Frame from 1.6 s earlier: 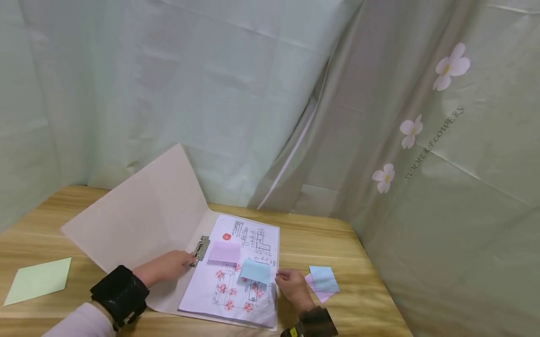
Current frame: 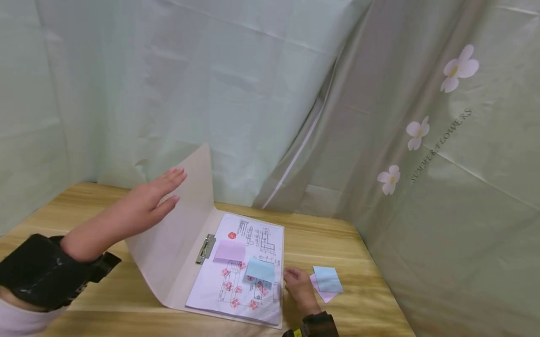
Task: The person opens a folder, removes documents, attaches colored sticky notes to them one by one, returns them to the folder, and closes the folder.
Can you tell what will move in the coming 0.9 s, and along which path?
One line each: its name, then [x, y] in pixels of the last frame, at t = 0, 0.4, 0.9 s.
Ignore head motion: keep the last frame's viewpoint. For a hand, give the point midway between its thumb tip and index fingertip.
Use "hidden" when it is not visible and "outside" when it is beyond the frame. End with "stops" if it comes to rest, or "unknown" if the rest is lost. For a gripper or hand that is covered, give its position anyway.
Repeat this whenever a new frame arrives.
translucent white clip folder: [198, 245] [207, 251] [222, 253]
left hand: [172, 189] [168, 177] unknown

